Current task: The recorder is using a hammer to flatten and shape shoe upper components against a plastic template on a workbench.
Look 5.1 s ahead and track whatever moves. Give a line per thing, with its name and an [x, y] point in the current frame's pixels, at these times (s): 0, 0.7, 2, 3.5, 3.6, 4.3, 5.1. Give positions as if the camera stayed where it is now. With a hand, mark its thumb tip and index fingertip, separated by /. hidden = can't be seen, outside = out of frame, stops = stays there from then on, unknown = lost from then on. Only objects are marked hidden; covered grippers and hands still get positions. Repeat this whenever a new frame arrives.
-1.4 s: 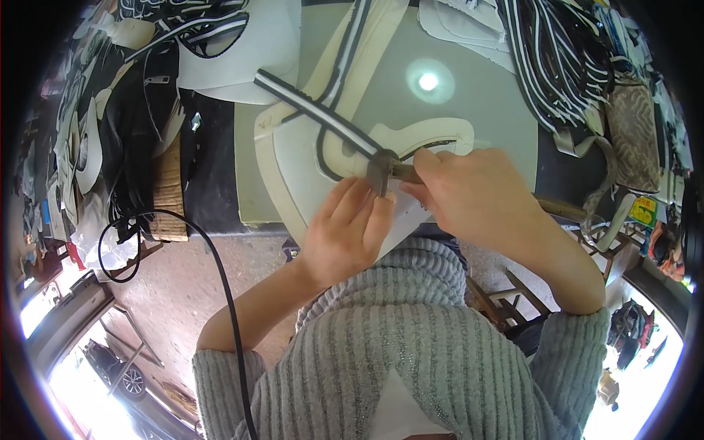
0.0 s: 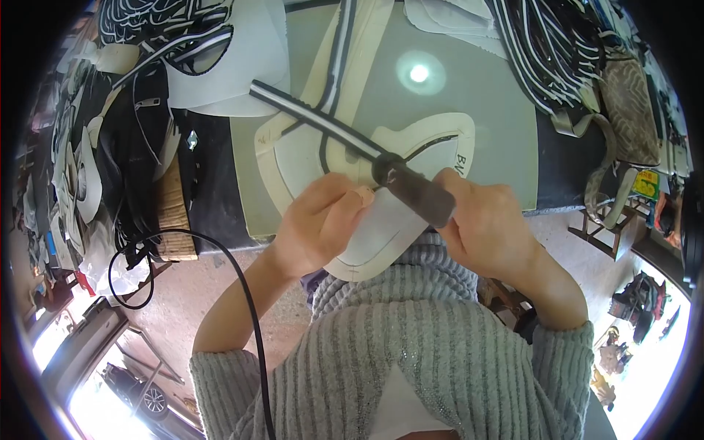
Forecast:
hammer with wooden handle: [431, 202] [427, 195] [512, 190] [425, 157] [424, 157] [403, 174] [405, 190]
cream template with striped shoe upper: [336, 187] [336, 186] [343, 212] [322, 177] stops
left hand: [361, 207]/[367, 192] [347, 200]/[341, 173] [297, 141]/[254, 104] [329, 197]/[308, 157] [335, 196]/[314, 153] [344, 195]/[341, 176] [336, 194]/[333, 176]
right hand: [417, 210]/[449, 206] [422, 206]/[450, 205] [513, 158]/[495, 173] [423, 169]/[444, 161] [423, 170]/[443, 162] [401, 181]/[427, 174] [395, 195]/[423, 192]

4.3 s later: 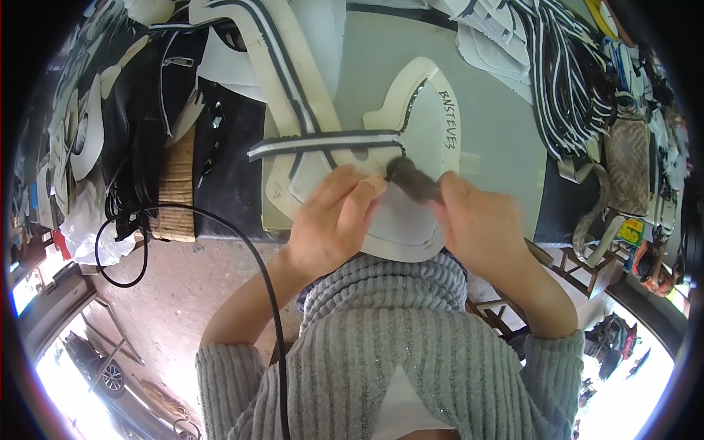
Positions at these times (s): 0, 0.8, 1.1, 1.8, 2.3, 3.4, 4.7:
hammer with wooden handle: [431, 191] [430, 206] [428, 199] [417, 206] [404, 207] [547, 179] [502, 220]
cream template with striped shoe upper: [350, 181] [349, 179] [350, 177] [348, 181] [347, 181] [421, 175] [464, 197]
left hand: [368, 201]/[375, 182] [361, 198]/[369, 181] [355, 197]/[358, 172] [341, 193]/[347, 163] [341, 194]/[348, 175] [392, 247]/[369, 181] [451, 211]/[471, 188]
right hand: [429, 198]/[453, 195] [421, 209]/[446, 211] [422, 208]/[446, 210] [412, 214]/[436, 214] [402, 215]/[429, 215] [547, 155]/[531, 157] [495, 230]/[513, 234]

